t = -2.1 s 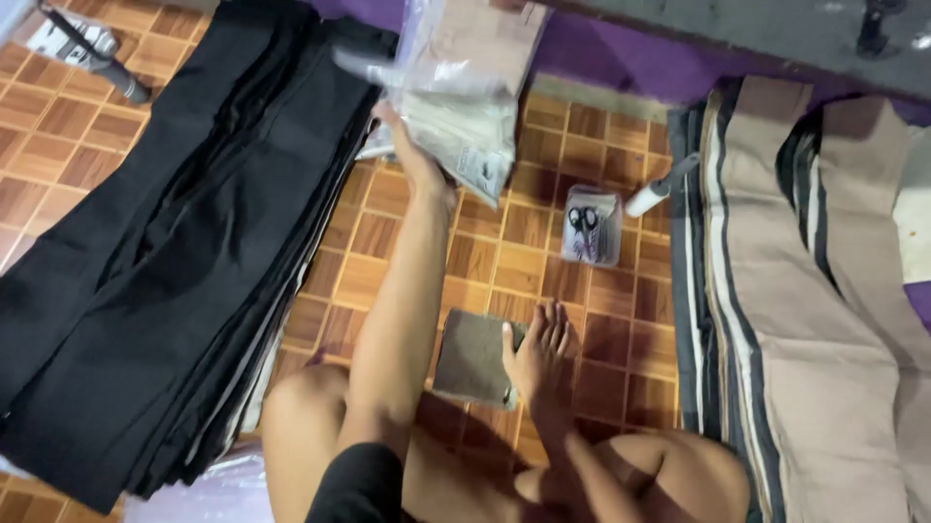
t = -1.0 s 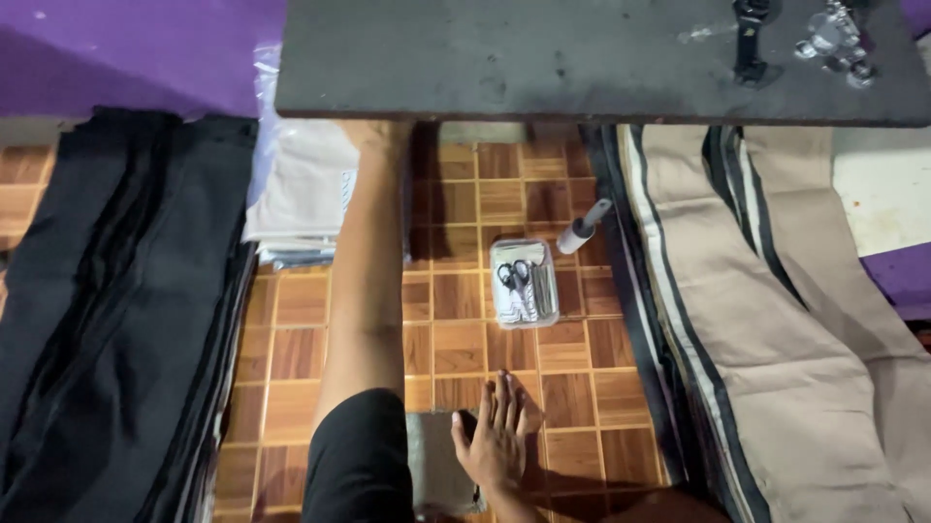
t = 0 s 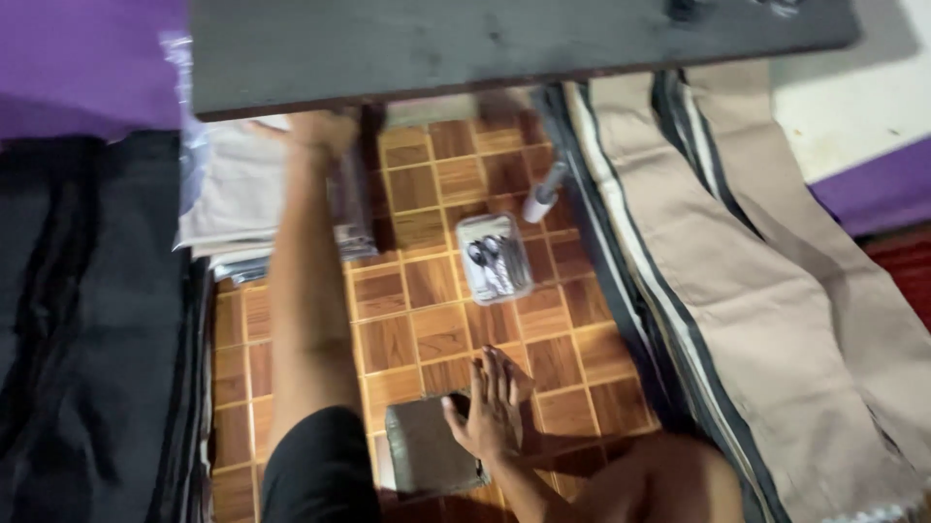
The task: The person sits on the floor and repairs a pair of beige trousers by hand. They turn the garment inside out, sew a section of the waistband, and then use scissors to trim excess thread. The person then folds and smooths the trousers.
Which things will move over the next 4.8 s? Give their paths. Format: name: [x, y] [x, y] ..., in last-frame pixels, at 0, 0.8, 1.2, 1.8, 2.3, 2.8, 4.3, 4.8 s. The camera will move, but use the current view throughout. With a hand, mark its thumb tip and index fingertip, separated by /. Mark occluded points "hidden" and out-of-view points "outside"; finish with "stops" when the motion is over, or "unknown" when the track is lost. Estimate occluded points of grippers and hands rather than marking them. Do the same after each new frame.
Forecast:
beige trousers packed in clear plastic: [255, 171] [262, 212] [262, 212] [262, 212] [262, 212] [262, 212] hidden hidden
loose beige trousers: [771, 298] [771, 298] [799, 325] [755, 438] outside [454, 395] [490, 396] [498, 423]
left hand: [356, 97]/[339, 85] [635, 442]/[648, 443] [793, 486]/[870, 469] outside outside/[321, 521] [288, 469]/[314, 421] [371, 455]/[349, 427] [439, 502]/[431, 457]
right hand: [447, 398]/[474, 356] [750, 465]/[768, 452] [821, 470]/[821, 472] outside outside/[503, 478] [585, 401]/[529, 381] [663, 381]/[649, 356] [565, 413]/[561, 383]

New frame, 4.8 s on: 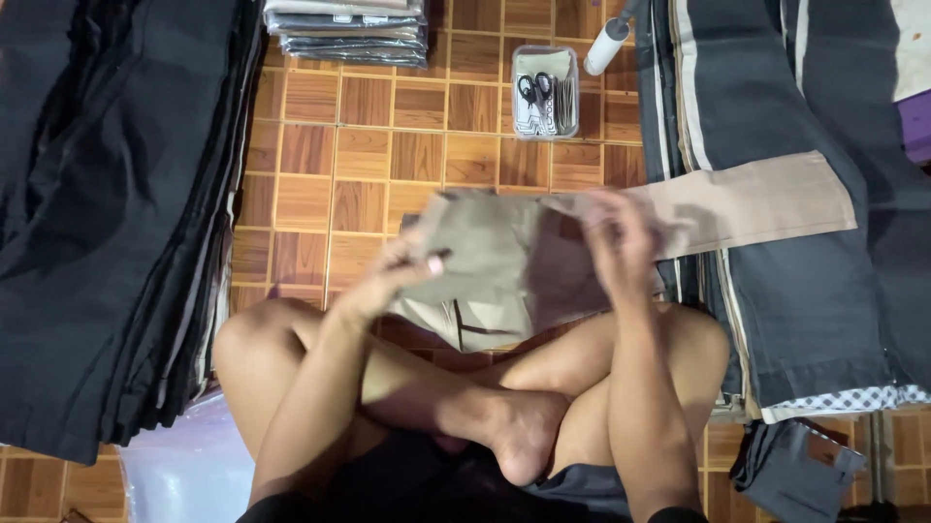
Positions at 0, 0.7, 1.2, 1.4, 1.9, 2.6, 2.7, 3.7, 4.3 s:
loose beige trousers: [509, 261] [492, 258] [493, 276] [484, 289] [478, 289] [466, 274] stops
left hand: [451, 262]/[450, 229] [411, 200]/[409, 213] [466, 256]/[452, 229] [486, 263]/[475, 252] [472, 247]/[472, 256] [354, 191]/[367, 205] [361, 190]/[373, 199] [352, 212]/[366, 223] [402, 230]/[415, 223]
right hand: [591, 214]/[592, 192] [560, 239]/[579, 245] [543, 231]/[545, 223] [518, 251]/[510, 235] [488, 254]/[481, 248] [519, 257]/[519, 265] [525, 255]/[524, 264] [534, 234]/[532, 262] [497, 258]/[529, 283]

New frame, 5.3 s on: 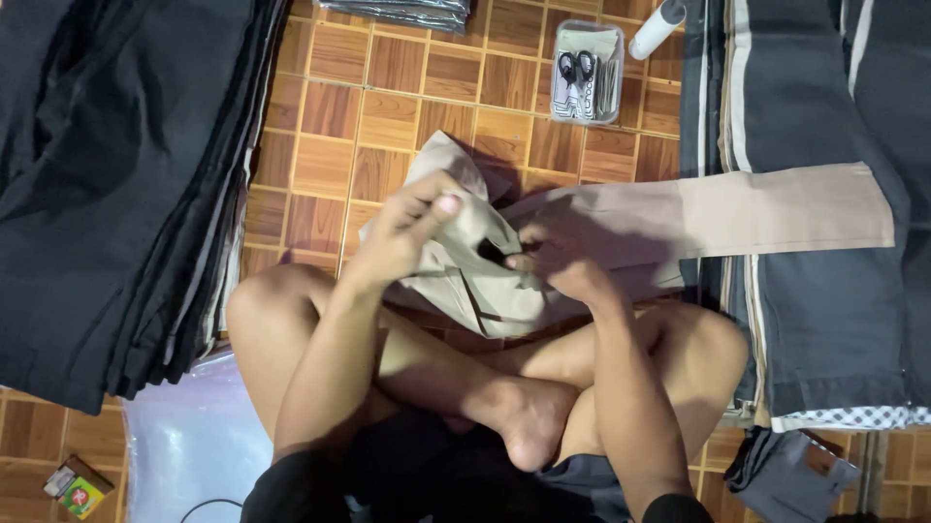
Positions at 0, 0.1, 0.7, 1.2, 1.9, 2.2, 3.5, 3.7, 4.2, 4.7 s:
loose beige trousers: [487, 261] [481, 261] [470, 251] [497, 269] [492, 246] [504, 247] [488, 261] [490, 267] stops
left hand: [458, 193]/[472, 206] [413, 188]/[429, 208] [428, 223]/[405, 193] [462, 303]/[434, 335] [436, 175]/[428, 168] [394, 172]/[394, 185] [484, 226]/[478, 205] [507, 227]/[507, 216] [502, 226]/[503, 218] [507, 230]/[512, 225]
right hand: [506, 264]/[524, 253] [527, 258]/[524, 245] [509, 222]/[511, 224] [550, 233]/[544, 273] [548, 191]/[552, 178] [614, 199]/[608, 207] [535, 210]/[533, 205] [529, 221]/[526, 215] [531, 215]/[517, 215] [522, 219]/[528, 215]

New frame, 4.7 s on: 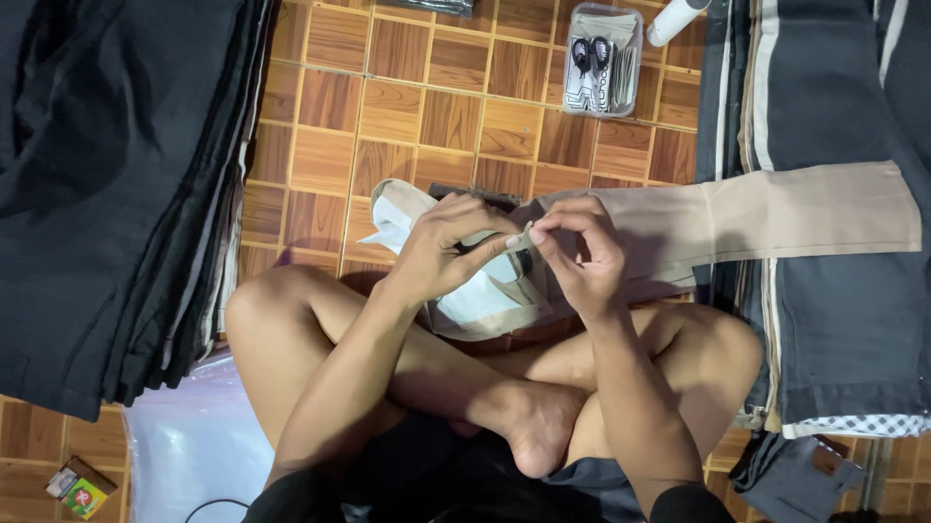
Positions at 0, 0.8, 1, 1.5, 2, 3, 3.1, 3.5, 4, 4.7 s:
loose beige trousers: [506, 276] [503, 280] [497, 284] [488, 276] [466, 232] [456, 230] [462, 237] [484, 259] [487, 257] [486, 270]
black-handled scissors: [589, 65] [589, 65] [589, 65] [589, 65] [589, 65] [613, 55] [605, 101] [579, 193] [553, 192] [504, 208]
left hand: [519, 239]/[525, 235] [514, 244]/[516, 240] [514, 244]/[514, 238] [512, 231]/[511, 229] [460, 181]/[469, 172] [441, 158]/[448, 148] [446, 161]/[453, 149] [455, 184]/[462, 168] [463, 190]/[468, 177] [488, 208]/[494, 197]
right hand: [535, 226]/[541, 222] [519, 235]/[516, 229] [519, 241]/[521, 236] [524, 231]/[530, 235] [611, 61]/[611, 58] [626, 60]/[620, 36] [622, 99]/[626, 74] [669, 180]/[619, 153] [567, 221]/[560, 181] [523, 236]/[509, 197]

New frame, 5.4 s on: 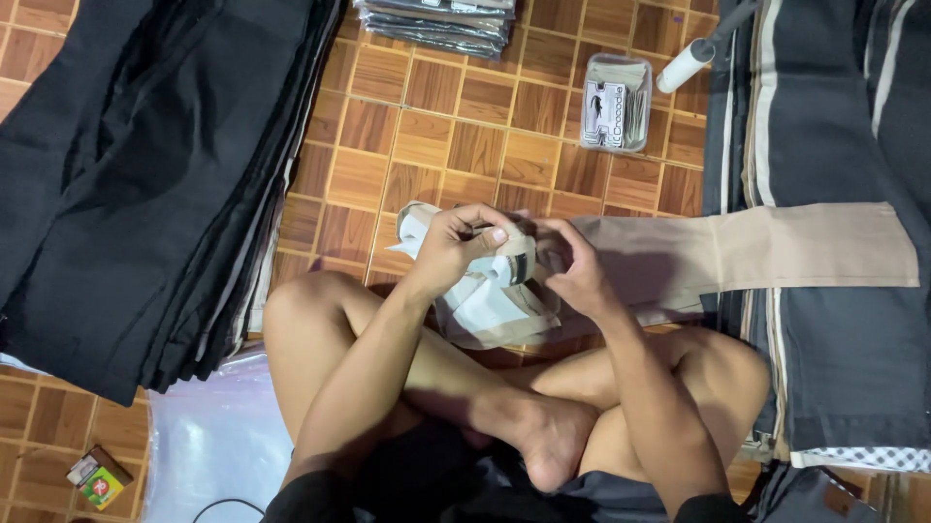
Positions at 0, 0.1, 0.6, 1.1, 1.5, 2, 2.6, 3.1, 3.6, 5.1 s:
loose beige trousers: [506, 283] [507, 282] [515, 283] [514, 282] [508, 286] [515, 279] [477, 262] [520, 253] [494, 267] [525, 247]
black-handled scissors: [535, 232] [553, 232] [546, 247] [545, 247] [551, 258] [591, 222] [532, 149] [549, 151] stops
left hand: [509, 232]/[511, 226] [510, 228]/[513, 224] [519, 229]/[525, 216] [518, 247]/[523, 237] [518, 243]/[524, 237] [507, 225]/[512, 215] [477, 193]/[480, 183] [459, 203]/[440, 202] [467, 192]/[464, 216] [486, 202]/[467, 232]
right hand: [540, 273]/[528, 227] [552, 251]/[543, 224] [548, 269]/[547, 223] [562, 276]/[544, 232] [561, 274]/[549, 244] [582, 239]/[582, 206] [530, 140]/[515, 147] [643, 156]/[645, 172] [492, 196]/[473, 169] [579, 231]/[573, 228]

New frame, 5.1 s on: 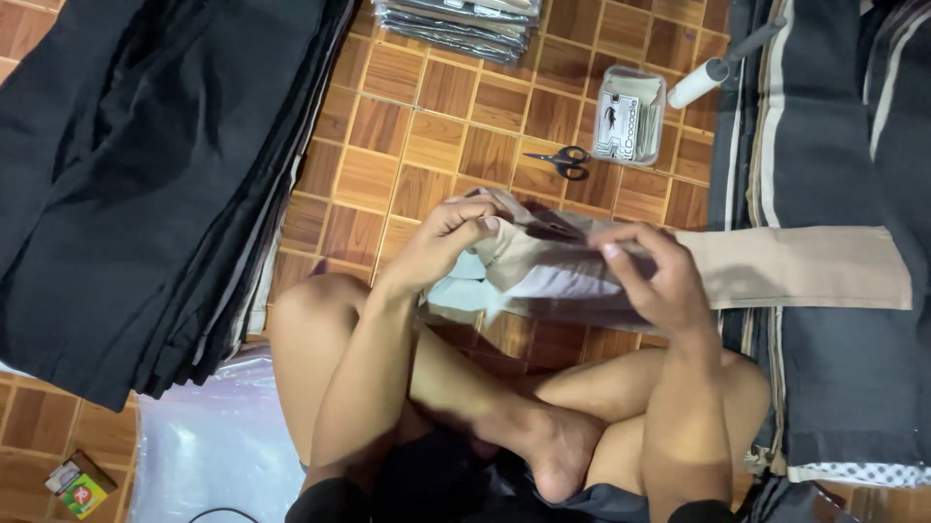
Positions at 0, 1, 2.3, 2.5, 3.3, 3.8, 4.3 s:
loose beige trousers: [545, 261] [538, 259] [564, 280] [564, 289] [590, 273] [565, 272] [587, 252]
left hand: [510, 214]/[488, 243] [520, 207]/[522, 227] [483, 253]/[466, 276] [485, 245]/[452, 277] [468, 233]/[469, 237] [440, 212]/[429, 229] [458, 247]/[482, 180]
right hand: [600, 247]/[593, 244] [564, 238]/[572, 191] [642, 274]/[633, 272] [643, 288]/[631, 283] [699, 244]/[691, 240] [667, 261]/[657, 256] [699, 225]/[687, 232]

